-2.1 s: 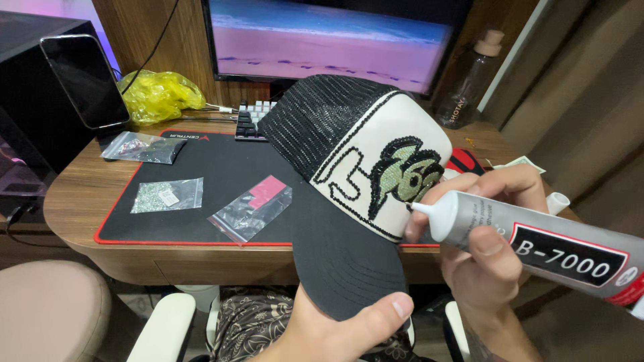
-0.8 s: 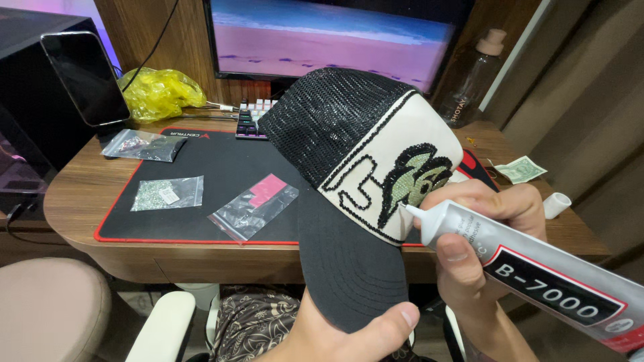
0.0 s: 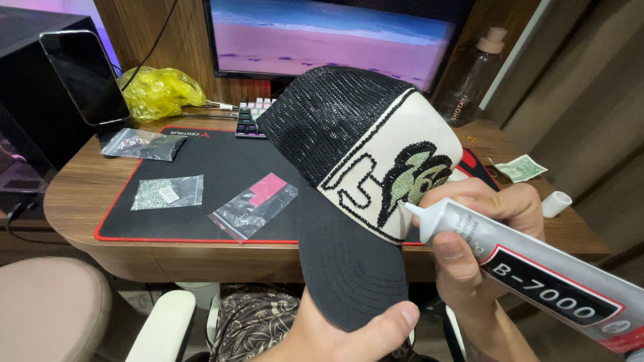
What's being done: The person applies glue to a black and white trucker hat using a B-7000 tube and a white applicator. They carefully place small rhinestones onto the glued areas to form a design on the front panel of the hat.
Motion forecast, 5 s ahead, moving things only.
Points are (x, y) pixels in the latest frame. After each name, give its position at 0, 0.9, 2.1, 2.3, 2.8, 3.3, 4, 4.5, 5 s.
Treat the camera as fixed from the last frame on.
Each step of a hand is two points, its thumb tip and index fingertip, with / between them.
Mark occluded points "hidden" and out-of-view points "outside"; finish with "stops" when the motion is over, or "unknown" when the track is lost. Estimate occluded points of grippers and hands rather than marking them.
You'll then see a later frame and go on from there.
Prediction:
left hand: (410, 308)/(377, 219) (410, 306)/(379, 216) (409, 307)/(375, 215) (410, 307)/(377, 216) (411, 307)/(384, 222) (412, 304)/(392, 220) (411, 308)/(392, 221) (410, 307)/(385, 219) (411, 307)/(390, 221)

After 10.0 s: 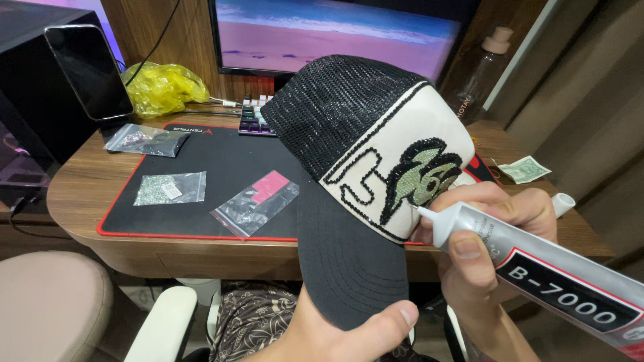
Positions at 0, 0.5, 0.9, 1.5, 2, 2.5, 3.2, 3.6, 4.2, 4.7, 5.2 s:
black and white trucker hat: (358, 182) (358, 181) (357, 180) (357, 179) (357, 179) (357, 179) (356, 178) (363, 195) (369, 203) (363, 202) (360, 192)
B-7000 glue tube: (541, 276) (543, 275) (544, 275) (545, 272) (545, 268) (546, 267) (550, 267) (575, 243) (581, 219) (544, 251) (538, 267)
left hand: (411, 306)/(386, 220) (408, 306)/(386, 227) (407, 306)/(375, 228) (406, 304)/(386, 219) (405, 304)/(381, 220) (405, 306)/(385, 221) (400, 305)/(373, 221) (360, 269)/(366, 205) (314, 215)/(348, 202) (367, 259)/(371, 213) (402, 309)/(394, 181)
right hand: (459, 232)/(496, 221) (461, 235)/(498, 220) (461, 236)/(498, 220) (462, 232)/(500, 220) (462, 229)/(500, 218) (465, 229)/(499, 218) (467, 228)/(489, 220) (525, 211)/(512, 211) (622, 219)/(546, 190) (472, 227)/(496, 202) (464, 239)/(494, 215)

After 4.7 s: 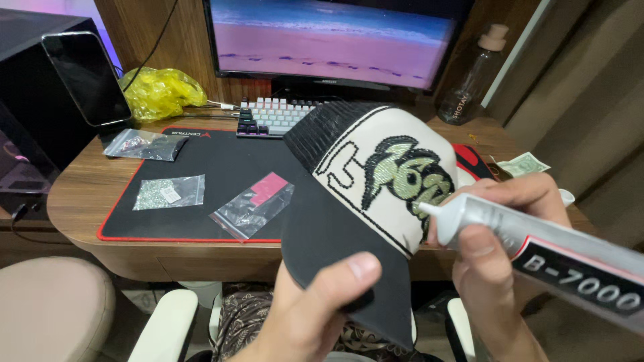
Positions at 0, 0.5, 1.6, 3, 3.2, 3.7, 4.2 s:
black and white trucker hat: (362, 207) (358, 199) (355, 199) (356, 196) stops
B-7000 glue tube: (543, 253) (538, 269) stops
left hand: (367, 264)/(371, 217) (400, 317)/(392, 187) (401, 319)/(383, 197) (400, 317)/(370, 186) (398, 317)/(365, 177) (400, 317)/(371, 187) (396, 316)/(371, 182)
right hand: (471, 230)/(495, 204) (463, 242)/(493, 218) (453, 239)/(487, 218) (461, 239)/(492, 221) stops

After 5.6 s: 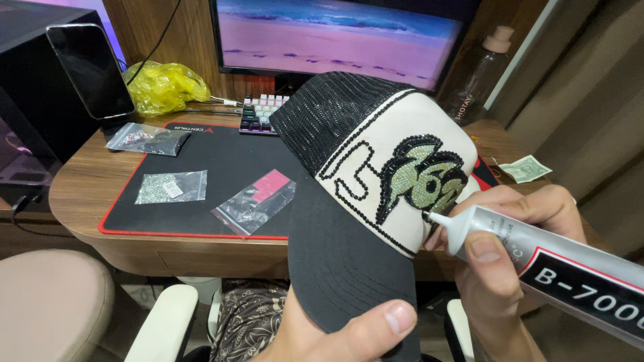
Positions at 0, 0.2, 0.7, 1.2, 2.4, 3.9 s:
black and white trucker hat: (360, 192) (359, 192) (367, 206) (351, 193) (268, 146) (258, 145)
B-7000 glue tube: (548, 263) (546, 263) (582, 206) (542, 142) (417, 165) (396, 191)
white rhinestone applicator pen: hidden hidden hidden hidden (384, 205) (399, 162)
left hand: (403, 313)/(372, 193) (401, 311)/(370, 192) (338, 222)/(350, 219) (268, 157)/(302, 174) (156, 117)/(223, 103) (153, 116)/(220, 108)
right hand: (478, 235)/(508, 218) (473, 237)/(504, 218) (582, 193)/(574, 183) (493, 121)/(509, 103) (397, 164)/(424, 158) (375, 158)/(369, 144)

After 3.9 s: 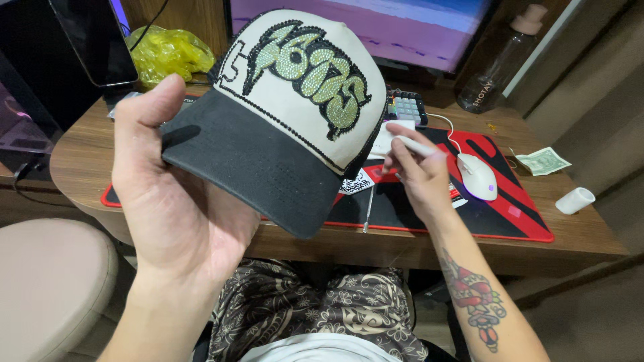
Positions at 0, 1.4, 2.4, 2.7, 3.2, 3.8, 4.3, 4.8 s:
black and white trucker hat: (282, 121) (282, 128) (278, 130) (279, 130) (282, 130) (337, 161) (367, 186) (369, 185)
white rhinestone applicator pen: (418, 148) hidden hidden hidden hidden (541, 136) (553, 199) (549, 201)
left hand: (165, 80)/(241, 75) (178, 85)/(240, 66) (178, 87)/(241, 65) (180, 88)/(240, 75) (183, 88)/(248, 67) (304, 145)/(342, 133) (386, 239)/(404, 186) (410, 269)/(419, 172)
right hand: (393, 142)/(387, 127) (365, 164)/(358, 161) (362, 167)/(353, 162) (363, 166)/(353, 161) (364, 154)/(358, 156) (478, 138)/(469, 144) (474, 182)/(474, 176) (467, 184)/(467, 178)

